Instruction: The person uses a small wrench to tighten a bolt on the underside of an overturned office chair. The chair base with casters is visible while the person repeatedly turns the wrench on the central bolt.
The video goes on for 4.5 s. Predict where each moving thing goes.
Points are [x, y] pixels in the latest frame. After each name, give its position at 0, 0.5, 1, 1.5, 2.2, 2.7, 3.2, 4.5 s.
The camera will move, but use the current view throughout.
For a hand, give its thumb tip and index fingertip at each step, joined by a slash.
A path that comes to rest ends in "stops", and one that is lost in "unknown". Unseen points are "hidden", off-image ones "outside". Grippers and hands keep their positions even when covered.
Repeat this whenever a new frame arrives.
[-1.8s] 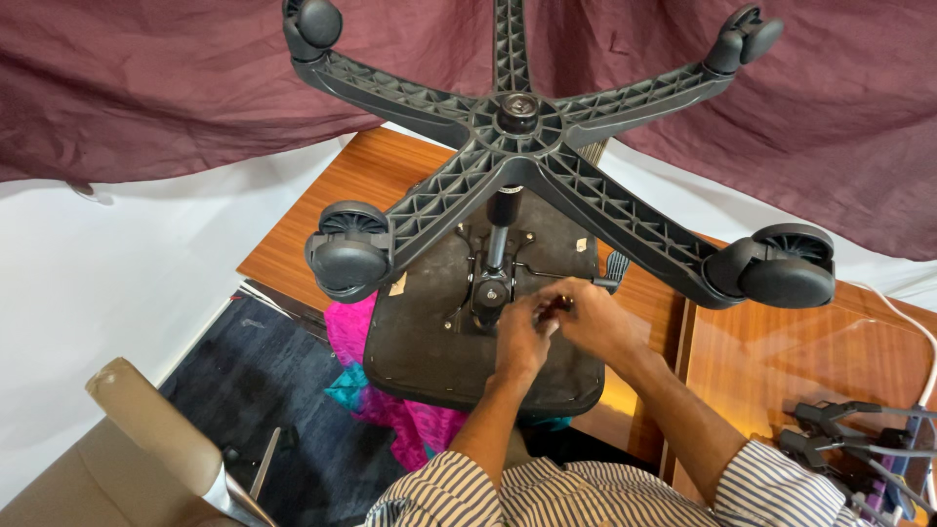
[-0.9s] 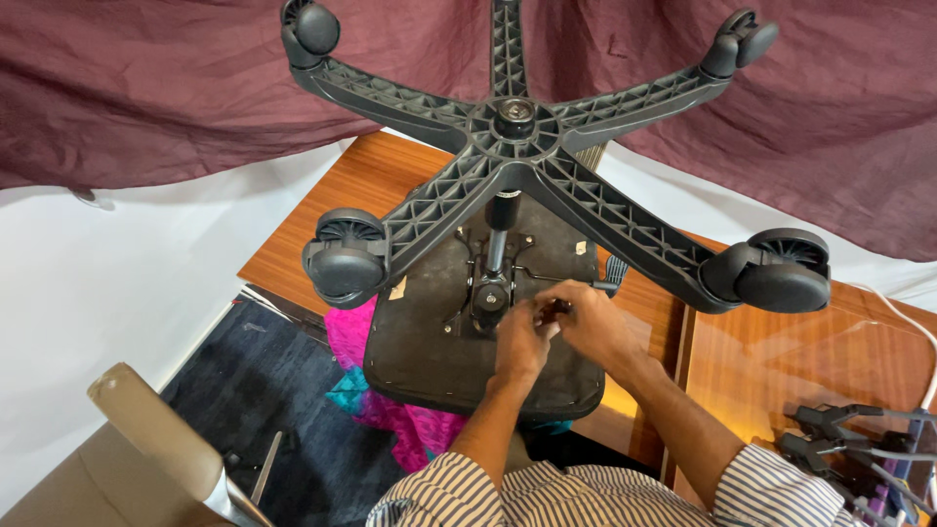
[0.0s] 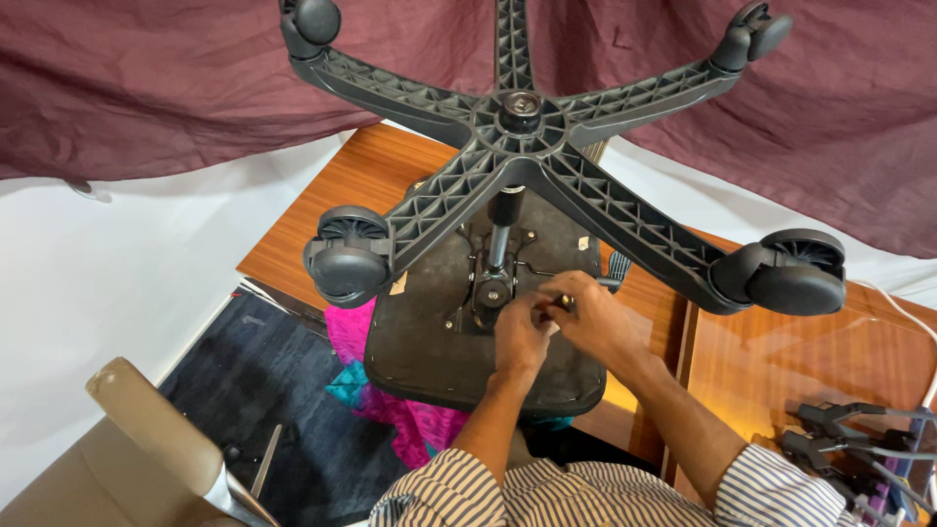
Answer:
left hand: [557, 320]/[548, 300] [557, 327]/[547, 307] [561, 324]/[549, 299] [562, 322]/[555, 301] [566, 320]/[554, 307] [567, 320]/[560, 305] [567, 320]/[562, 313] [568, 328]/[564, 317]
right hand: [547, 309]/[540, 287] [551, 304]/[554, 289] [553, 311]/[552, 297] [557, 315]/[540, 292] [549, 305]/[563, 312] [548, 313]/[555, 284] [554, 321]/[546, 306] [560, 317]/[570, 314]

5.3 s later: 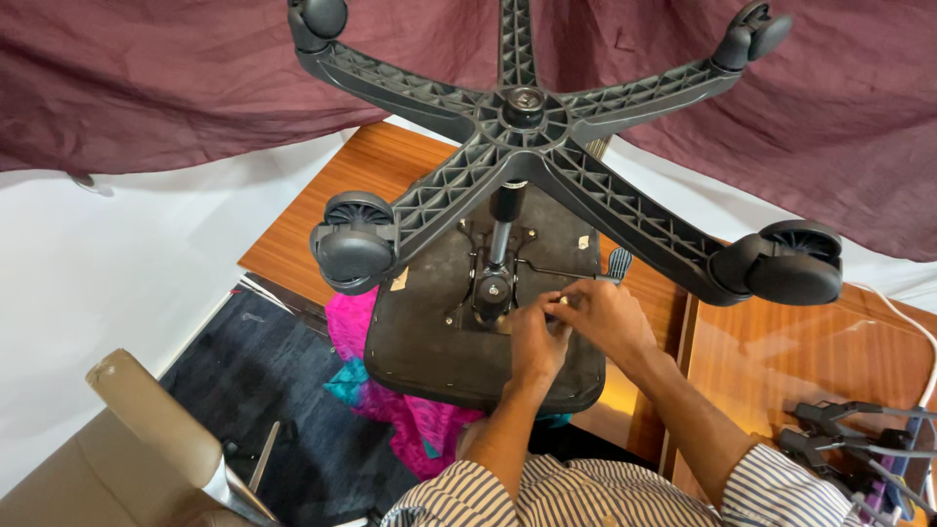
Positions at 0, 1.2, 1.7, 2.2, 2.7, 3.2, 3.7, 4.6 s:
right hand: [561, 314]/[571, 301] [563, 308]/[573, 304] [558, 313]/[553, 285] [560, 311]/[556, 299] [559, 308]/[569, 306] [555, 310]/[563, 294] [552, 318]/[545, 296] [555, 313]/[557, 304]

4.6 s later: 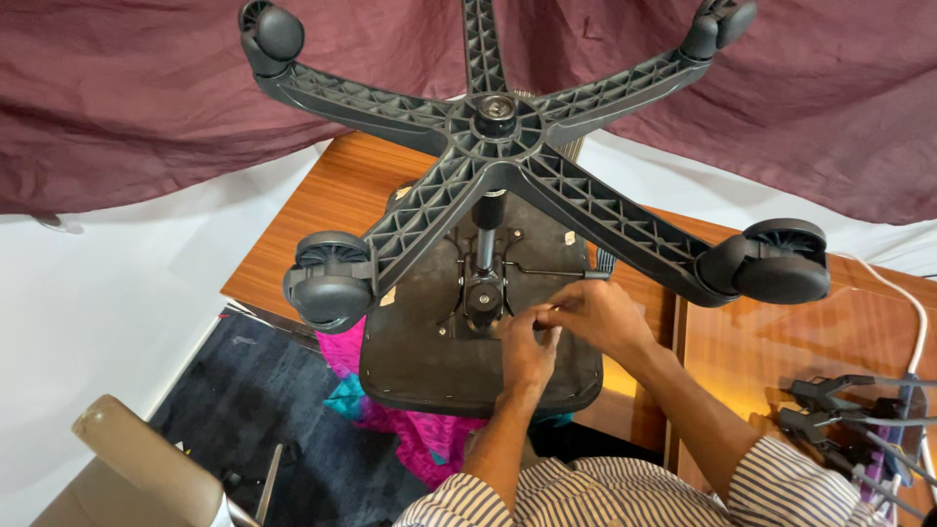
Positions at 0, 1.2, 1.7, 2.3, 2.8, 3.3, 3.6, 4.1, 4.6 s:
left hand: [561, 322]/[554, 307] [561, 322]/[554, 306] [563, 321]/[554, 302] [558, 321]/[550, 304] [563, 323]/[558, 312] [569, 320]/[554, 302] [576, 323]/[558, 303] [563, 319]/[540, 282] [567, 320]/[541, 278]

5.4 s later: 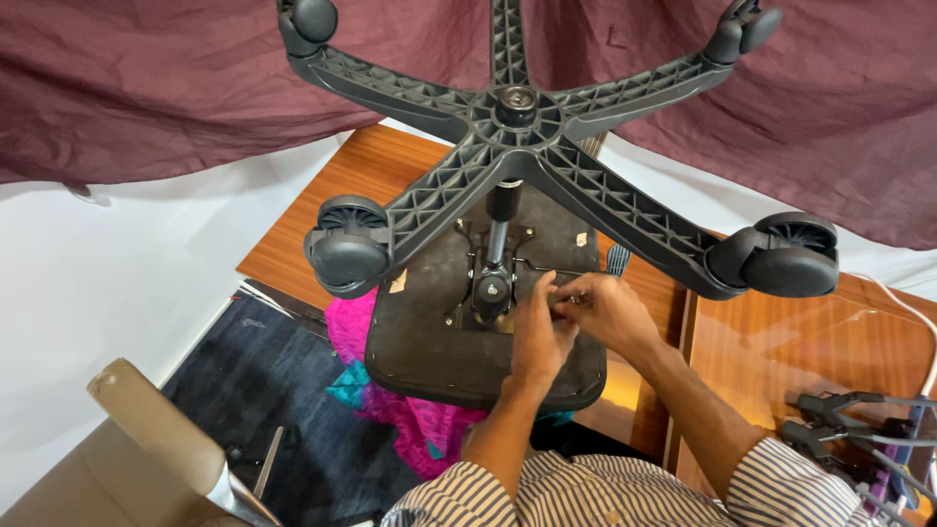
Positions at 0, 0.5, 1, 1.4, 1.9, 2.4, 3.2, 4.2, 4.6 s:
left hand: [574, 317]/[552, 272] [569, 314]/[551, 285] [570, 320]/[547, 268] [570, 330]/[543, 273] [570, 323]/[548, 281] [572, 323]/[556, 300] stops

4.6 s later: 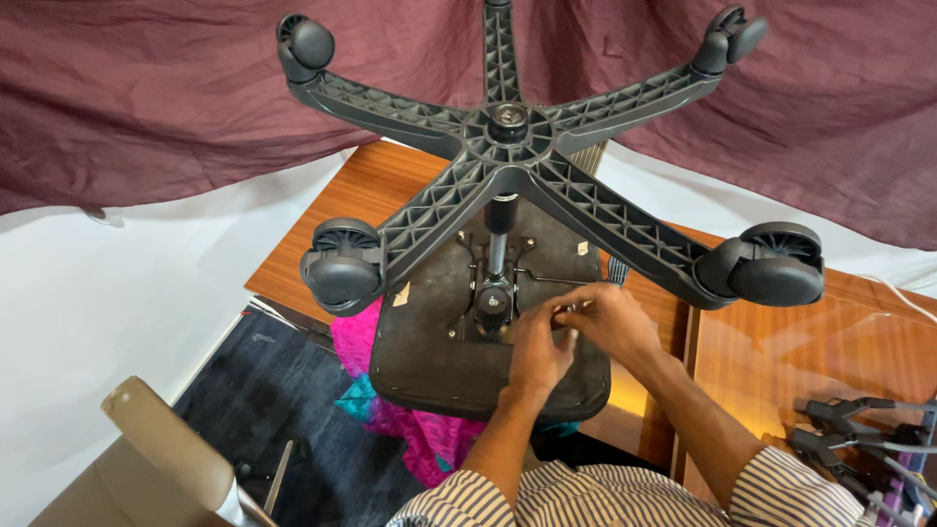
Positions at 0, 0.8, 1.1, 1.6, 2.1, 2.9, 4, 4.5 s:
left hand: [574, 328]/[561, 303] [569, 327]/[563, 305] [566, 322]/[556, 313] [572, 326]/[557, 295] [576, 326]/[552, 293] [574, 327]/[551, 293] [563, 319]/[544, 287] [566, 316]/[533, 285]

